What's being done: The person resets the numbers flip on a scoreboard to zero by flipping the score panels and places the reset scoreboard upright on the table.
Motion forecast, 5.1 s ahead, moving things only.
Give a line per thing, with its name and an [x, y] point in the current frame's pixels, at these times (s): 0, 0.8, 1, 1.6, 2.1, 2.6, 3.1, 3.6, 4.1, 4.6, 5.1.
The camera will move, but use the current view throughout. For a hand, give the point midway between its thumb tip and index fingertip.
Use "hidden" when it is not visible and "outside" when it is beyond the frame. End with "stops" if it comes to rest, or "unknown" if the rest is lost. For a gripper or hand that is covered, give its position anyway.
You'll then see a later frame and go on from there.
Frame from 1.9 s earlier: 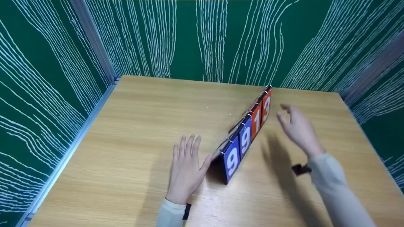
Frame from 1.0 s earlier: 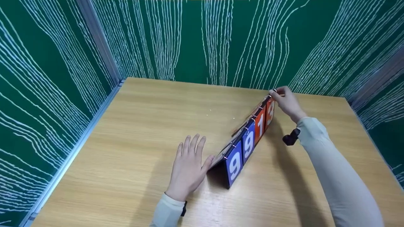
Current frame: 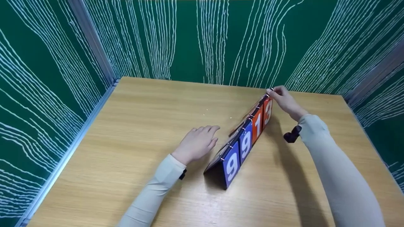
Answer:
blue number card: [215, 161] [215, 161] [215, 161] [224, 161] [225, 158] [223, 155] [220, 153] [218, 149] [216, 145] [215, 143] [213, 142]
left hand: [226, 132] [227, 150] [221, 157] [228, 164] [227, 161] [222, 154] [224, 143] [219, 135] [214, 127] [212, 124] [211, 121]

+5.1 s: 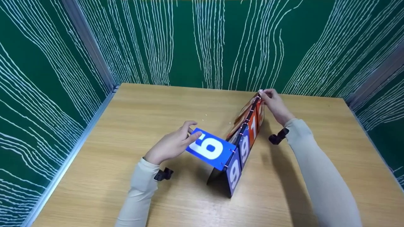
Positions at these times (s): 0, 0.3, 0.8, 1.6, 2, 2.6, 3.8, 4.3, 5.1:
blue number card: [210, 149] [208, 148] [204, 144] [202, 142] [203, 141] [204, 144] [207, 140] [218, 139] [254, 175]
left hand: [208, 127] [205, 125] [202, 123] [198, 117] [199, 116] [200, 117] [202, 113] [220, 125] [255, 183]

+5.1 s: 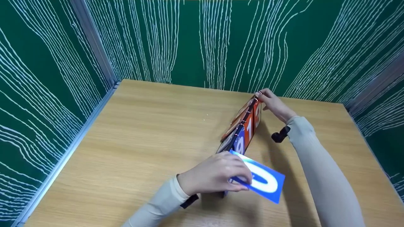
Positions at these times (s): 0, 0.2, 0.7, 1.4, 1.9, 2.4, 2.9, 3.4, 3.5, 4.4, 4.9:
blue number card: [256, 177] [248, 179] [240, 177] [228, 174] stops
left hand: [257, 184] [253, 187] [252, 188] [245, 170] [226, 135] [227, 129] [226, 143] [231, 144] stops

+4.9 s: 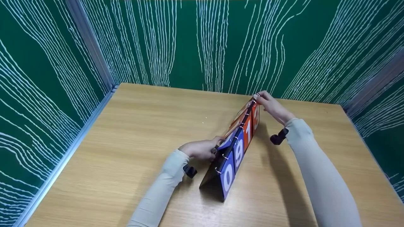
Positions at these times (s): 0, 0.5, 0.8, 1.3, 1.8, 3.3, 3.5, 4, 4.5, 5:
blue number card: [227, 142] [228, 136] [226, 134] [220, 131] [218, 124] [243, 116] [247, 116] [261, 125] [266, 136] [266, 141]
left hand: [228, 147] [225, 143] [221, 138] [209, 123] [208, 112] [247, 123] [249, 127] [252, 136] [251, 141] [251, 143]

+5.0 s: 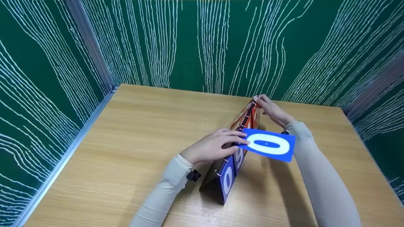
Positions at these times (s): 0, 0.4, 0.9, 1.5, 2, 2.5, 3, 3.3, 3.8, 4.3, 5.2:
flip scoreboard: [236, 152] [235, 153] [236, 153] [236, 152] [236, 152] [236, 155] [234, 159] [234, 159] [234, 160] [235, 155] [237, 150]
blue number card: [267, 144] [266, 148] [266, 145] [265, 148] [262, 151] [262, 151] [265, 149] [264, 150] [249, 158] [238, 153] [238, 153]
left hand: [251, 145] [253, 146] [255, 143] [254, 143] [252, 145] [253, 147] [260, 146] [261, 147] [258, 152] [260, 143] [238, 117]

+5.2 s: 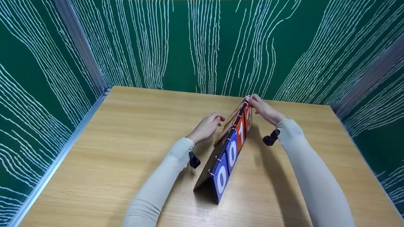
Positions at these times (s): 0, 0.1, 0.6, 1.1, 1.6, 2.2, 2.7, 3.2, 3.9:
red number card: [225, 132] [225, 132] [227, 129] [229, 128] [229, 126] [225, 126] [222, 122] [220, 117] [222, 104]
left hand: [231, 117] [232, 119] [234, 124] [233, 132] [232, 133] [224, 126] [215, 118] [212, 107] [220, 92]

